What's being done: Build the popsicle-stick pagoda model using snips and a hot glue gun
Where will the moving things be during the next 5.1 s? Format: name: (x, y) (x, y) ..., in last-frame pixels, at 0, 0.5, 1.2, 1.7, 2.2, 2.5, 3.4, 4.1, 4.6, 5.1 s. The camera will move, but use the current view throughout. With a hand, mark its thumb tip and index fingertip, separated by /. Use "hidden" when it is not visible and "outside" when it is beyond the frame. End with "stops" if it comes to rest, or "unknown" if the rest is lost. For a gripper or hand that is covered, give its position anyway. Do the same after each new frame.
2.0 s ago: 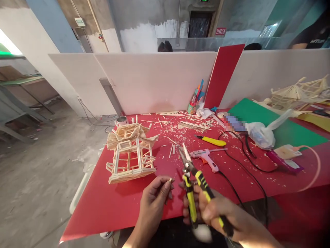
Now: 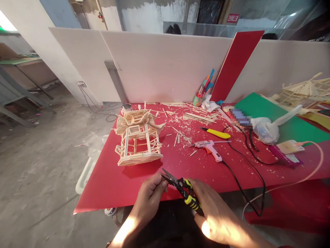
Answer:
black and yellow snips: (186, 190) (186, 190) (190, 173) stops
short wooden stick: (166, 178) (165, 178) (143, 180) (134, 164) (133, 160) (133, 161) (138, 162) (137, 162) (137, 162) (162, 188)
left hand: (168, 180)/(169, 192) (169, 179)/(168, 191) (141, 181)/(147, 181) (124, 168)/(130, 166) (120, 163)/(127, 161) (121, 164)/(128, 160) (121, 167)/(131, 163) (123, 166)/(131, 161) (121, 165)/(130, 162) (152, 187)/(160, 189)
right hand: (200, 212)/(187, 181) (199, 209)/(185, 181) (191, 179)/(192, 165) (143, 163)/(142, 164) (143, 161)/(142, 158) (144, 161)/(142, 159) (149, 163)/(146, 161) (150, 164)/(146, 163) (149, 164)/(145, 163) (194, 194)/(196, 165)

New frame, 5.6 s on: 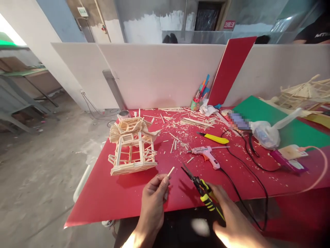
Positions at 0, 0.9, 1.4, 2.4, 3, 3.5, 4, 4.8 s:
black and yellow snips: (205, 192) (185, 190) (186, 191) (191, 196) (200, 198) (199, 190) (196, 193) (191, 198)
short wooden stick: (169, 174) (171, 174) (172, 174) (177, 180) (177, 176) (168, 170) (174, 171) (171, 180)
left hand: (170, 176)/(170, 182) (169, 178)/(167, 187) (168, 182)/(171, 189) (175, 190)/(175, 196) (175, 181)/(176, 189) (174, 169)/(169, 162) (178, 173)/(175, 171) (170, 180)/(176, 184)
right hand: (222, 215)/(206, 184) (202, 216)/(190, 180) (203, 216)/(189, 182) (206, 222)/(190, 185) (217, 230)/(191, 192) (212, 230)/(193, 212) unknown

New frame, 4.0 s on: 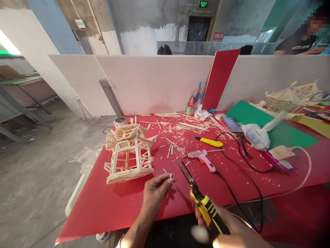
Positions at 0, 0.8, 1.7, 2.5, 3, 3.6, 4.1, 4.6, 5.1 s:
black and yellow snips: (191, 197) (187, 202) (182, 188) (178, 183) stops
pink hot glue gun: (202, 157) (202, 157) (202, 157) (207, 149) (146, 162) (141, 166) (142, 167) (148, 166) (153, 165)
short wooden stick: (171, 177) (167, 186) (133, 197) (111, 183) (111, 185) (112, 185) (113, 185) (117, 182) (121, 179)
left hand: (174, 179)/(172, 177) (167, 186)/(172, 190) (129, 201)/(134, 198) (99, 189)/(108, 188) (97, 193)/(104, 191) (98, 192)/(103, 191) (100, 191)/(106, 190) (105, 188)/(110, 185) (108, 184)/(114, 181)

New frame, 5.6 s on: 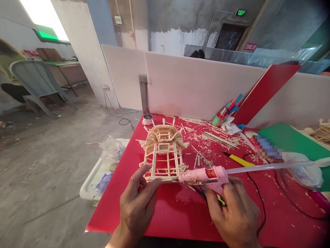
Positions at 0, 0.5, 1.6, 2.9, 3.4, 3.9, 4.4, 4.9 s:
pink hot glue gun: (208, 176) (208, 179) (211, 179) (204, 170) (210, 173) (234, 173) (243, 179) (244, 182)
left hand: (152, 182)/(160, 181) (151, 183)/(158, 182) (154, 183)/(161, 182) (153, 183)/(160, 182) (153, 183)/(159, 181) (151, 184)/(152, 176) (153, 182)/(156, 177) (144, 173)/(140, 160)
right hand: (213, 186)/(214, 180) (211, 187)/(213, 182) (212, 187)/(214, 184) (203, 180)/(208, 179) (208, 183)/(216, 187) (226, 183)/(234, 184) (238, 184)/(241, 190) (200, 181)/(195, 171)

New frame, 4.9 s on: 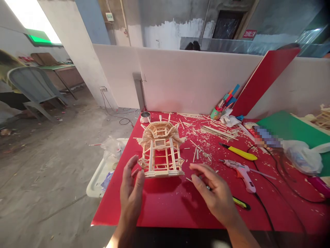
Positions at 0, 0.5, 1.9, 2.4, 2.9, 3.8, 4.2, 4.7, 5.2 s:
wooden stick pagoda model: (161, 148) (162, 148) (167, 153) (164, 154) stops
left hand: (142, 169)/(138, 157) (145, 164)/(147, 158) (144, 179)/(143, 172) (148, 183)/(151, 175) (155, 183)/(154, 174) (157, 182)/(156, 176) (157, 183)/(156, 176) (153, 185)/(155, 175) (155, 185)/(155, 175)
right hand: (196, 174)/(192, 165) (174, 157)/(173, 161) (179, 176)/(177, 173) (176, 174)/(175, 174) (181, 185)/(178, 182) (174, 182)/(171, 179) (174, 183)/(171, 180) stops

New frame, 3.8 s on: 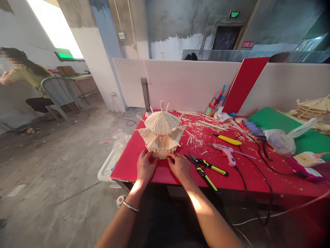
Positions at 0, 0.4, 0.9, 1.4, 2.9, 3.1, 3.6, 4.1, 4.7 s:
short wooden stick: (204, 153) (204, 153) (204, 153) (204, 153) (203, 153) (198, 153) (163, 163) (162, 161) (163, 160)
left hand: (156, 157)/(155, 152) (156, 157)/(156, 152) (153, 159)/(155, 152) (155, 159)/(155, 152) (154, 159)/(155, 162) (161, 165)/(162, 168) (161, 163)/(162, 164) (156, 159)/(160, 160) (156, 160)/(160, 160)
right hand: (170, 158)/(167, 156) (170, 158)/(167, 157) (171, 159)/(167, 156) (170, 160)/(167, 156) (207, 153)/(206, 155) (198, 155)/(197, 157) (167, 162)/(164, 163) (167, 160)/(166, 161) (168, 159)/(167, 160)

